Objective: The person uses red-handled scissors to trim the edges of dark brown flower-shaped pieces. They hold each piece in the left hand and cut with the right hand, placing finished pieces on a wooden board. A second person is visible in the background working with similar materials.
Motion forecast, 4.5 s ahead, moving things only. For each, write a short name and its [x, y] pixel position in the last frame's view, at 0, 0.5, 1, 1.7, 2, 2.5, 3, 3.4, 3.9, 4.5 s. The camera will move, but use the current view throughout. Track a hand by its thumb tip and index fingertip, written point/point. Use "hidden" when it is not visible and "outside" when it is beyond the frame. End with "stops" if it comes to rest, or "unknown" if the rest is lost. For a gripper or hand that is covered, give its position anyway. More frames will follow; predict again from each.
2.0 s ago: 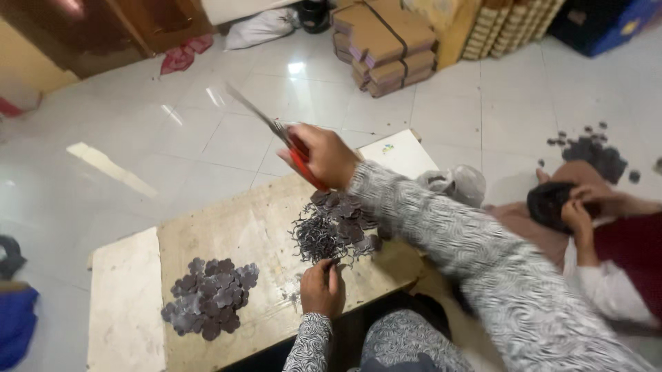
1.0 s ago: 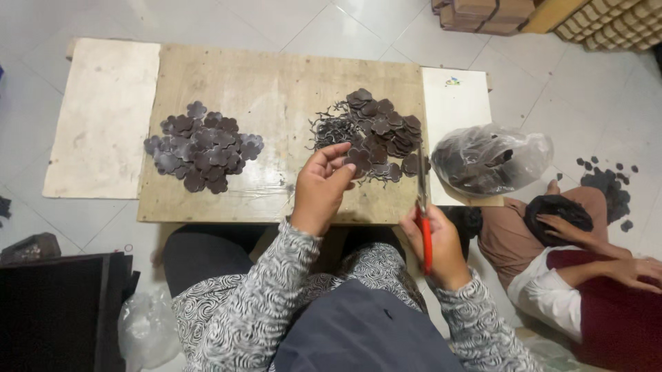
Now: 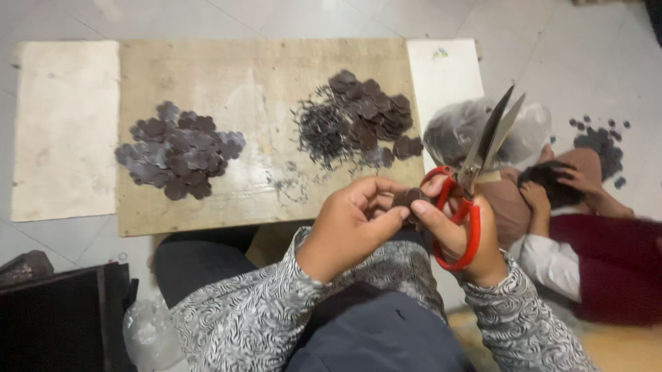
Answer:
red-handled scissors: [469, 178] [475, 185] [485, 181] [420, 218] [404, 219] [390, 210] [382, 205] stops
dark brown flower-shaped piece: [411, 204] [408, 202] [408, 198] [374, 174] [376, 173] [371, 164] [367, 160] [366, 161] [364, 161] [360, 164]
left hand: [401, 209]/[406, 188] [390, 206]/[399, 188] [382, 195]/[386, 172] [370, 180]/[373, 174] [373, 179]/[374, 171] [370, 173]/[363, 161] [368, 170]/[360, 160] [367, 168]/[359, 161] [362, 169]/[354, 162] [360, 172]/[352, 160]
right hand: [421, 208]/[427, 195] [434, 206]/[430, 201] [425, 203]/[438, 192] [393, 246]/[393, 221] [386, 249]/[376, 225] [378, 238]/[364, 215] [370, 233]/[356, 216] [383, 220]/[361, 227] [385, 218]/[358, 227] [387, 222]/[368, 234]

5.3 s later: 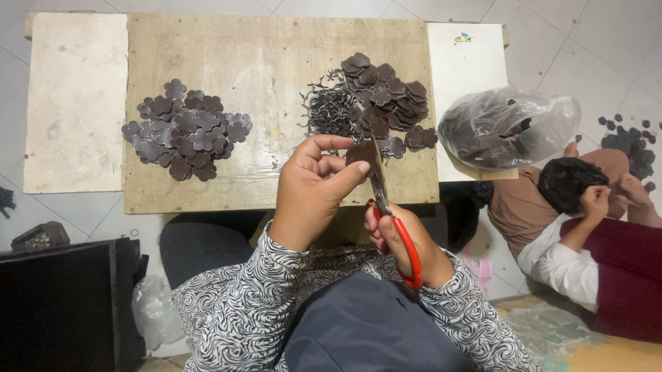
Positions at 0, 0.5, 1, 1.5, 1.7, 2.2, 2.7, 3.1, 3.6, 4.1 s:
red-handled scissors: [381, 200] [381, 204] [381, 202] [382, 205] [383, 208] [392, 211] [391, 209] [388, 211] [387, 207] [387, 204]
dark brown flower-shaped piece: [362, 157] [362, 161] [365, 161] [365, 169] [365, 174] [383, 184] [377, 180] [376, 182] [375, 179] [374, 176]
left hand: [362, 166]/[352, 144] [363, 172]/[352, 145] [364, 170]/[355, 146] [368, 177]/[362, 172] [367, 181]/[363, 176] [376, 185]/[376, 184] [374, 181]/[376, 180] [374, 182]/[373, 188] [372, 183]/[372, 187] [373, 179]/[371, 180]
right hand: [386, 217]/[373, 231] [383, 223]/[369, 227] [384, 218]/[372, 230] [389, 224]/[363, 225] [391, 232]/[361, 224] [404, 234]/[365, 226] [404, 234]/[367, 232] [401, 234]/[366, 234] [394, 224]/[367, 225] [388, 218]/[372, 230]

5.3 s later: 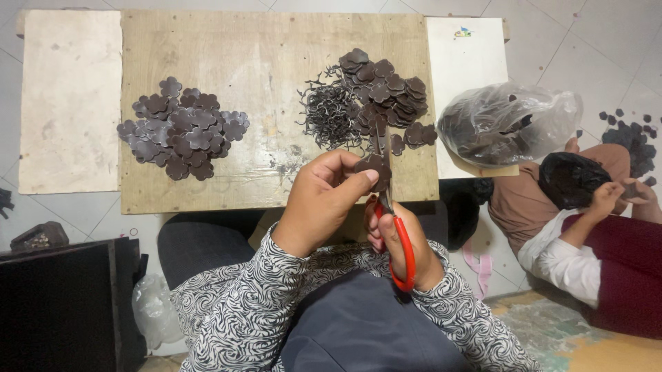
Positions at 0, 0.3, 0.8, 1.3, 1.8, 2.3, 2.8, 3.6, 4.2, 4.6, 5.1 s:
dark brown flower-shaped piece: [372, 173] [368, 170] [357, 160] [348, 167] [350, 168] [351, 166] [352, 165] stops
left hand: [371, 175]/[372, 173] [367, 172]/[368, 170] [357, 166]/[357, 158] [351, 165]/[351, 169] [352, 163]/[352, 170] [354, 161]/[355, 169] [353, 160]/[353, 166] [361, 165]/[362, 175] [360, 167]/[361, 172] [356, 165]/[359, 170] [358, 169]/[356, 180]
right hand: [388, 215]/[373, 227] [386, 214]/[372, 226] [384, 211]/[371, 225] [379, 227]/[358, 228] [377, 227]/[361, 230] [376, 223]/[364, 231] [378, 220]/[367, 232] [382, 222]/[367, 228] [381, 222]/[371, 231] [380, 225]/[372, 234] [379, 230]/[367, 232]

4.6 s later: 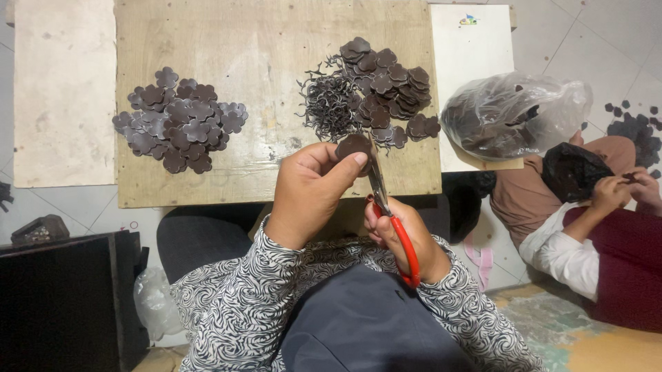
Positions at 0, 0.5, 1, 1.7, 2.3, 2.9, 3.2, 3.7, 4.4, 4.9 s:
dark brown flower-shaped piece: [354, 152] [356, 156] [355, 155] [359, 159] [359, 158] [364, 168] [363, 169] [371, 176] [374, 172] [376, 168]
left hand: [358, 158]/[360, 164] [360, 163]/[357, 174] [360, 161]/[362, 166] [363, 166]/[365, 164] [363, 164]/[363, 161] [368, 172]/[367, 175] [365, 172]/[364, 165] [366, 174]/[365, 174] [370, 172]/[368, 173] [373, 168]/[373, 168]
right hand: [382, 220]/[374, 229] [381, 225]/[368, 226] [382, 219]/[372, 227] [384, 223]/[366, 222] [385, 221]/[370, 226] [393, 230]/[362, 231] [391, 227]/[361, 227] [397, 231]/[357, 227] [391, 219]/[367, 213] [385, 211]/[368, 212]

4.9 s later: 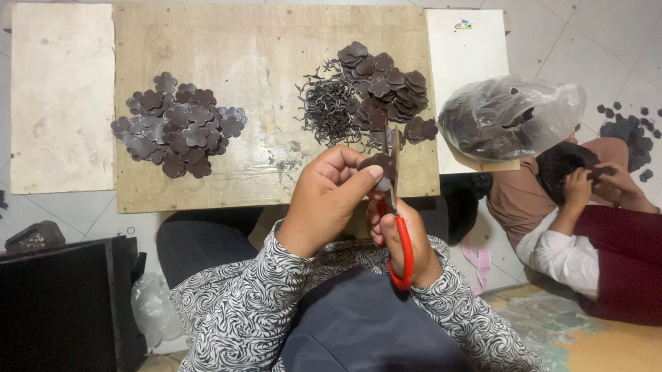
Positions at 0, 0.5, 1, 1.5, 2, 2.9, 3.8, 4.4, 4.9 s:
dark brown flower-shaped piece: [376, 170] [361, 163] [358, 155] [368, 166] [374, 162] [371, 160] [358, 158] [360, 156] [363, 155]
left hand: [374, 170]/[373, 171] [359, 163]/[362, 156] [359, 162]/[361, 158] [368, 163]/[368, 168] [376, 162]/[378, 164] [376, 159]/[377, 159] [364, 164]/[356, 147] [365, 163]/[357, 150] [368, 165]/[364, 162]
right hand: [386, 213]/[368, 214] [383, 214]/[372, 226] [386, 220]/[362, 212] [392, 230]/[365, 208] [395, 229]/[369, 207] [392, 215]/[373, 222] [383, 231]/[361, 221] [383, 221]/[365, 223] [384, 224]/[368, 224]

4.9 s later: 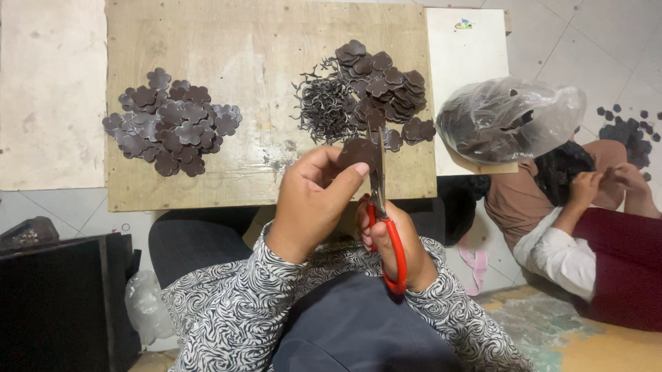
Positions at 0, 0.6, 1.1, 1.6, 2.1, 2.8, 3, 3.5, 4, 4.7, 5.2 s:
dark brown flower-shaped piece: [358, 156] [356, 161] [353, 160] [354, 158] [358, 158] [355, 159] [359, 164] [360, 168] [359, 172] [362, 174] [367, 176]
left hand: [363, 167]/[359, 163] [361, 174]/[357, 181] [356, 174]/[353, 183] [354, 172]/[348, 184] [357, 172]/[348, 185] [355, 172]/[352, 169] [358, 177]/[356, 173] [360, 178]/[359, 174] [360, 180]/[362, 176] [362, 180]/[362, 176] [365, 182]/[365, 184]
right hand: [378, 227]/[363, 227] [381, 234]/[361, 227] [380, 236]/[370, 233] [380, 240]/[363, 231] [377, 236]/[364, 232] [375, 235]/[363, 232] [377, 239]/[359, 229] [386, 239]/[356, 229] [390, 237]/[355, 222] stops

